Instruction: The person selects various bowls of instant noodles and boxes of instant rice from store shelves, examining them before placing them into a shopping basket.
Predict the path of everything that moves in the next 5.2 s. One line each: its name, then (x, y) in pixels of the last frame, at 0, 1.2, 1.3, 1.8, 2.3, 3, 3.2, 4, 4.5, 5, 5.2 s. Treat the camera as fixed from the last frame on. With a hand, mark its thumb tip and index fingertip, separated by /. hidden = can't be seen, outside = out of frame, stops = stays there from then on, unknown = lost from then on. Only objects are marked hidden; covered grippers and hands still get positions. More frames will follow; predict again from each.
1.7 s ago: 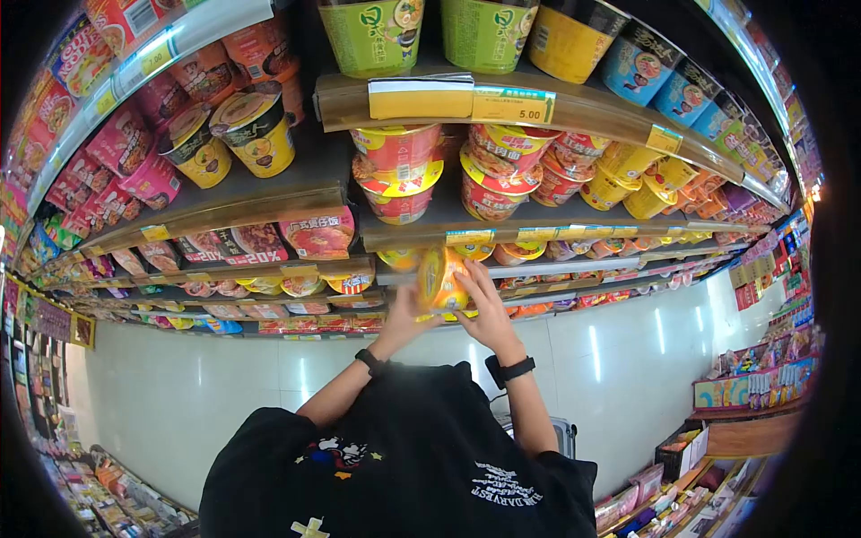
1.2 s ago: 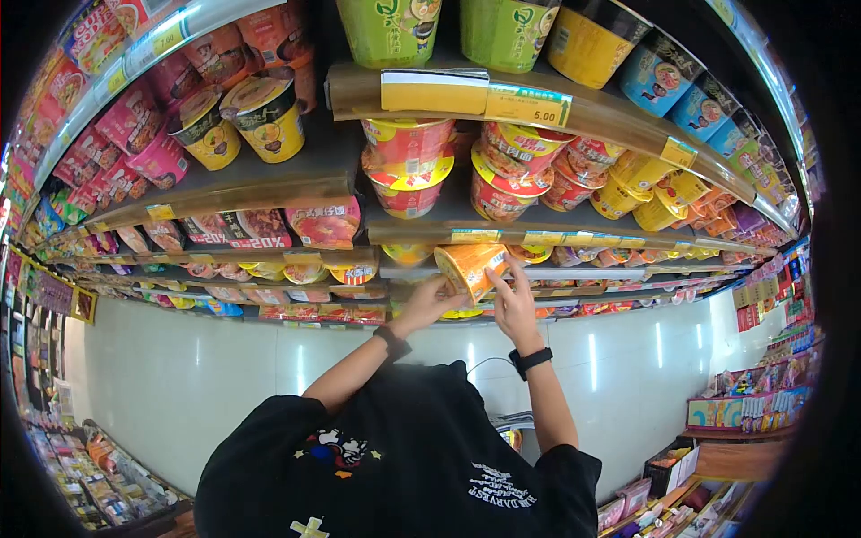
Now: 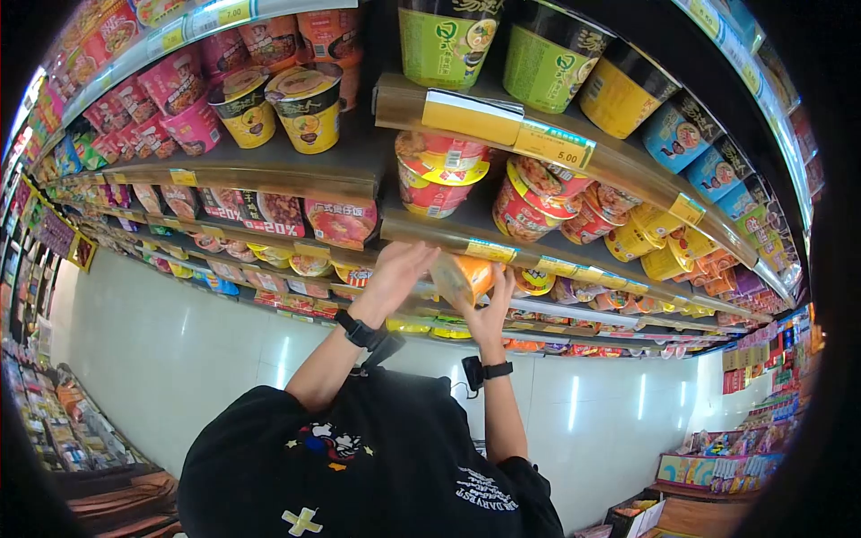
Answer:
orange instant noodle bowl with yellow lid: (477, 465) (477, 465) (477, 465) (477, 465) (477, 465) (477, 465) (477, 465) (492, 512) (503, 440) (452, 306) (449, 289)
left hand: (416, 248)/(418, 252) (411, 249)/(430, 242) (412, 254)/(430, 246) (404, 254)/(412, 252) (430, 404)/(438, 403) (469, 490)/(473, 469) (464, 477)/(466, 459) (492, 503)/(490, 498) (481, 432)/(482, 428) (380, 257)/(396, 247) (376, 254)/(396, 248)
right hand: (458, 293)/(492, 265) (448, 209)/(446, 207) (448, 218)/(447, 216) (442, 324)/(450, 316) (436, 502)/(443, 502) (475, 507)/(478, 504) (468, 486)/(472, 488) (474, 528)/(477, 529) (498, 467)/(514, 458) (455, 335)/(469, 329) (456, 313)/(469, 306)

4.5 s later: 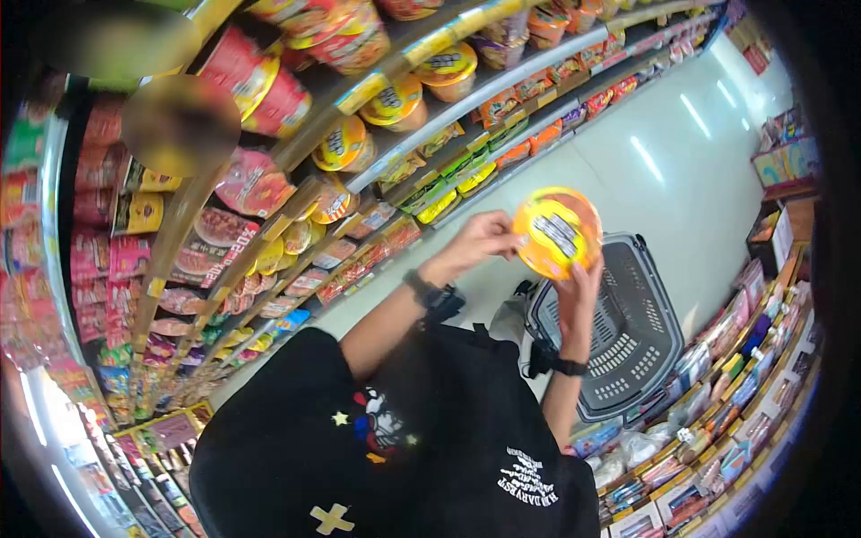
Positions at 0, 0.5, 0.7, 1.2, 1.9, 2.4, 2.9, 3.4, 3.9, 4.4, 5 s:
orange instant noodle bowl with yellow lid: (557, 233) (381, 154) (367, 146) (352, 132) (333, 142) stops
gray wheeled shopping basket: (612, 330) (612, 330) (612, 330) (612, 330) (612, 330) (612, 330) (609, 323) (599, 325) (557, 336) (489, 370) (408, 394)
left hand: (519, 240)/(520, 236) (283, 183)/(290, 164) (279, 185)/(290, 164) (254, 200)/(276, 162) (262, 191)/(283, 161) (391, 242)/(402, 230) (517, 340)/(519, 326) (530, 354)/(533, 340) (485, 356)/(492, 343) (404, 400)/(409, 390) (312, 430)/(315, 423)
right hand: (573, 266)/(589, 243) (392, 174)/(414, 158) (374, 157)/(395, 140) (360, 131)/(364, 128) (363, 123)/(370, 125) (547, 287)/(573, 274) (555, 370)/(585, 359) (535, 380)/(557, 374) (474, 398)/(499, 389) (423, 418)/(443, 411) (351, 429)/(363, 426)

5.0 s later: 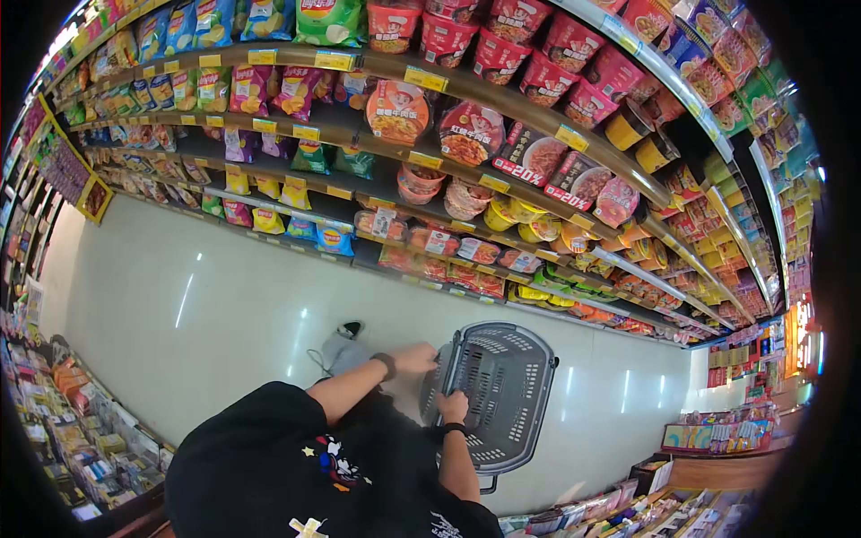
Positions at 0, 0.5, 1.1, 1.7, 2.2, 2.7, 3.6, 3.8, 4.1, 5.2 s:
gray wheeled shopping basket: (496, 394) (467, 380) stops
orange curry beef instant rice box: (398, 113) (398, 113) (399, 114) (402, 132) (456, 284) (457, 377) (440, 358) stops
left hand: (434, 369)/(432, 363) (347, 211)/(349, 203) (372, 112)/(366, 98) (367, 137)/(358, 115) (434, 263)/(440, 243) (460, 359)/(462, 349) (455, 351)/(455, 336) (458, 353)/(457, 341) (474, 359)/(478, 356) (424, 170)/(428, 158)
right hand: (438, 394)/(452, 398) (404, 358)/(436, 358) (413, 127)/(433, 117) (410, 152)/(427, 145) (467, 302)/(476, 312) (469, 397)/(467, 407) (442, 369)/(444, 379) (441, 371)/(443, 384) (450, 389)/(451, 394) (477, 219)/(489, 217)

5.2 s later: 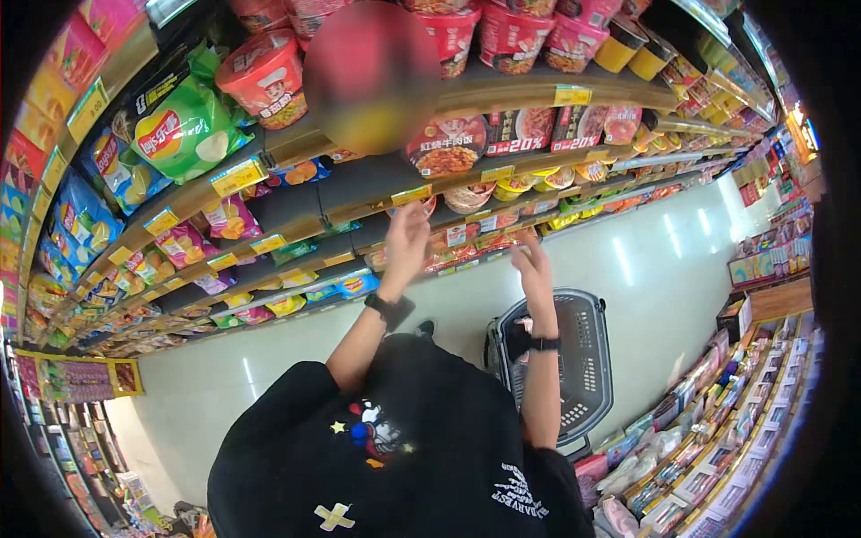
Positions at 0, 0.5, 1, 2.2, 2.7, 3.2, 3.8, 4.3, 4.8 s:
red braised beef instant rice box: (447, 145) (450, 150) (442, 151) (558, 347) (541, 389) (541, 385) (544, 377) stops
left hand: (425, 225)/(420, 206) (422, 170)/(407, 151) (422, 176)/(400, 149) (557, 336)/(556, 319) (544, 376)/(539, 367) (545, 378)/(540, 362) (550, 371)/(542, 361) (547, 328)/(547, 317) (453, 255)/(455, 243)
right hand: (513, 250)/(520, 232) (465, 146)/(488, 126) (474, 156)/(494, 135) (561, 370)/(566, 371) (548, 404)/(544, 405) (542, 394)/(536, 396) (543, 385)/(542, 390) (566, 381)/(561, 377) (556, 312)/(552, 306)

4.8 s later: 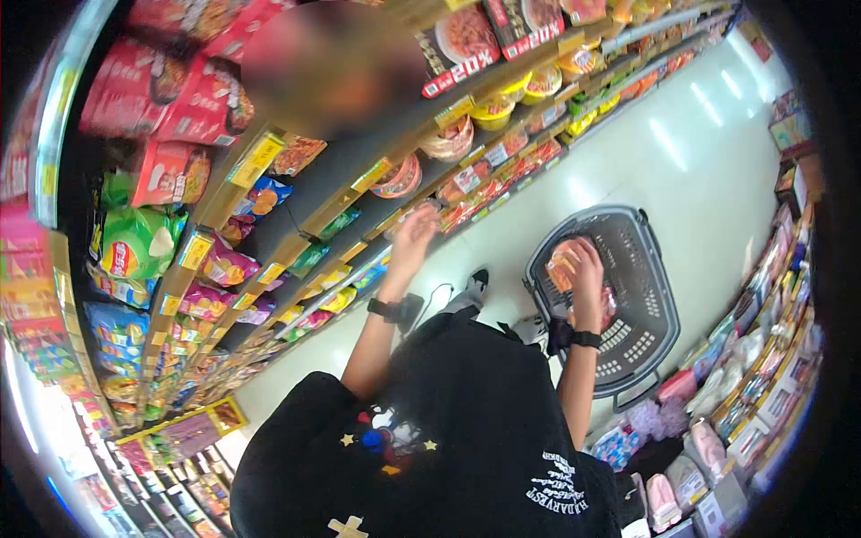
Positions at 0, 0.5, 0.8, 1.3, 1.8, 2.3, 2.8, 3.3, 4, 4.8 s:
red braised beef instant rice box: (296, 155) (298, 162) (300, 167) (302, 175) (359, 178) (554, 241) (508, 230) (299, 179) (300, 165) (300, 150)
left hand: (433, 224)/(433, 209) (282, 172)/(270, 169) (275, 173)/(275, 174) (296, 193)/(279, 192) (367, 233)/(343, 223) (514, 289)/(497, 267) (463, 267)/(452, 253) (288, 219)/(283, 214) (308, 173)/(292, 167) (428, 211)/(433, 190)
right hand: (581, 248)/(578, 239) (346, 135)/(350, 114) (319, 139)/(319, 124) (316, 144)/(321, 118) (402, 192)/(415, 161) (570, 280)/(590, 259) (533, 269)/(557, 241) (333, 181)/(339, 141) (328, 141)/(331, 127) (568, 389)/(591, 388)

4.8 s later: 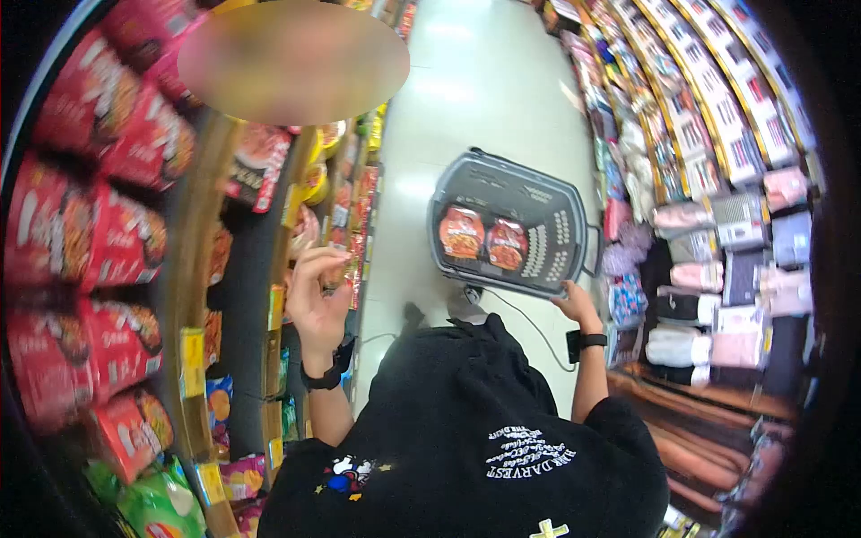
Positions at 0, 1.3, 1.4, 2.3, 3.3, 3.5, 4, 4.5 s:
gray wheeled shopping basket: (507, 225) (516, 176) (516, 175) (518, 166) stops
black and red rectangular rice box marked 20%: (258, 165) (258, 165) (258, 165) (258, 165) (258, 165) (260, 187) (279, 166) (442, 121)
left hand: (350, 278)/(340, 261) (694, 396)/(726, 305) (698, 389)/(725, 288) (284, 198)/(258, 206) (244, 216)/(238, 219) (240, 226)/(233, 226) (245, 222)/(228, 221) (419, 139)/(391, 131)
right hand: (550, 300)/(563, 282) (555, 220)/(550, 226) (555, 218)/(550, 224) (431, 154)/(421, 151) (278, 140)/(274, 122) (265, 155)/(256, 131) (310, 155)/(299, 134) (476, 125)/(470, 114)

